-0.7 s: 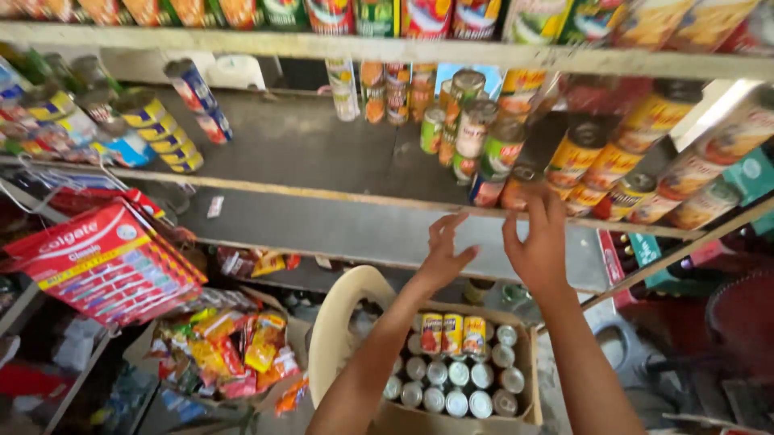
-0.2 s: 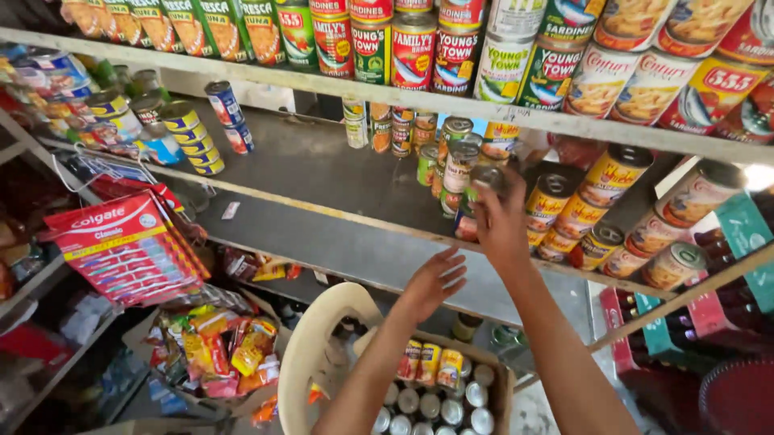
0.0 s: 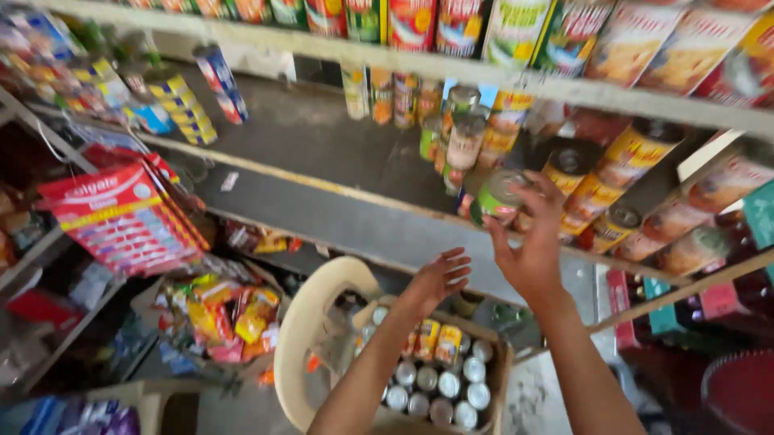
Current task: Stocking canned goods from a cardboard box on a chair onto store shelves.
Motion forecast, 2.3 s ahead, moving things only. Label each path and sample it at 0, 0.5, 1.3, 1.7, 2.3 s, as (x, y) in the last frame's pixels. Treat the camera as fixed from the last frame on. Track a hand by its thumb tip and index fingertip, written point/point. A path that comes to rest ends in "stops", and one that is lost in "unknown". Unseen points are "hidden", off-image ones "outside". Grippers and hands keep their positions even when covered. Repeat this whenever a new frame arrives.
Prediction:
green-labeled can: (498, 198) (497, 341) (484, 339) (478, 347) (469, 362)
left hand: (447, 257)/(460, 248) (452, 384)/(465, 347) (456, 384)/(468, 348) (481, 332)/(473, 293) (484, 268)/(486, 255)
right hand: (492, 216)/(510, 187) (493, 349)/(509, 336) (475, 351)/(483, 329) (494, 317)/(494, 295) (514, 226)/(523, 217)

